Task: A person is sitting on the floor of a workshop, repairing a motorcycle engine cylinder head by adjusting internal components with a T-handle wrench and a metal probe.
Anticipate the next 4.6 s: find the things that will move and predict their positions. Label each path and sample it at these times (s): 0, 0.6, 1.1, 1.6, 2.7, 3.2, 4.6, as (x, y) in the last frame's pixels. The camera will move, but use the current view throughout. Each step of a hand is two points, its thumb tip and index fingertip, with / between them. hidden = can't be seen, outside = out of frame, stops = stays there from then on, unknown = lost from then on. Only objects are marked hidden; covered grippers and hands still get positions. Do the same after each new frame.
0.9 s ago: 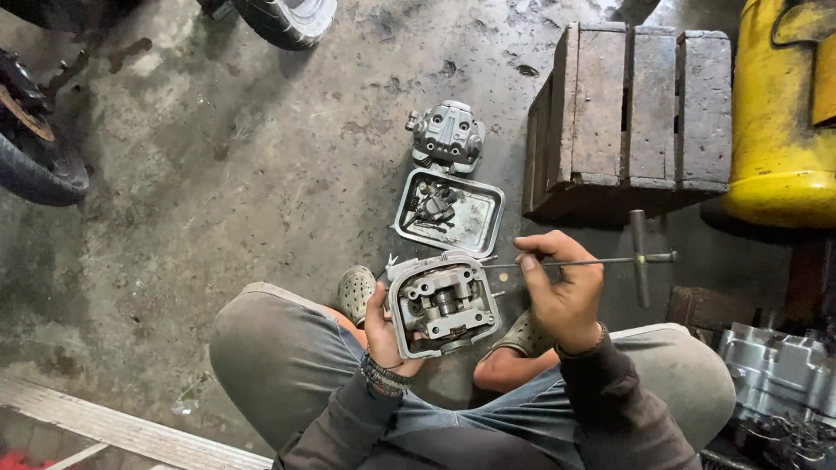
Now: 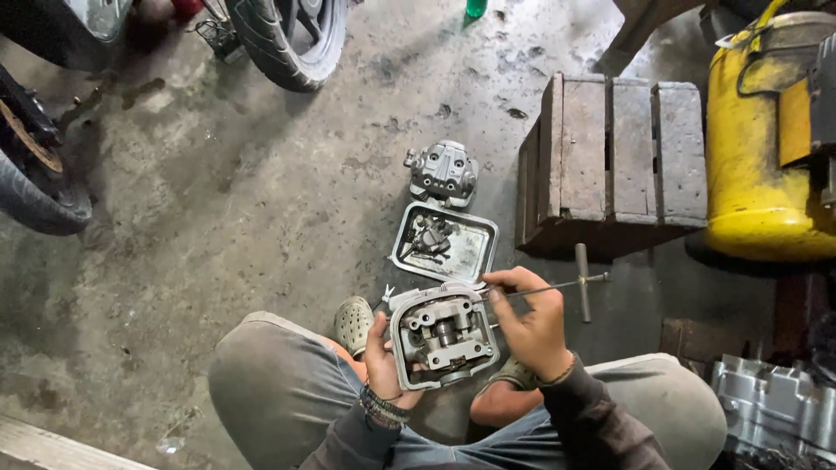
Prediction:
open metal cylinder head: (443, 337) (442, 335) (436, 332) (433, 323) (412, 310) (424, 314) (424, 313)
T-handle wrench: (555, 286) (575, 283) (571, 289) (596, 287) (593, 320) (588, 321) (507, 301)
left hand: (383, 314)/(412, 319) (383, 314)/(417, 313) (374, 299)/(424, 294) (368, 305)/(414, 295) (340, 304)/(390, 275) (350, 310)/(404, 285) (354, 296)/(409, 294)
right hand: (494, 287)/(485, 280) (508, 283)/(499, 276) (499, 284)/(493, 278) (526, 271)/(521, 266) (514, 310)/(518, 278) (508, 314)/(507, 284) (471, 305)/(466, 305)

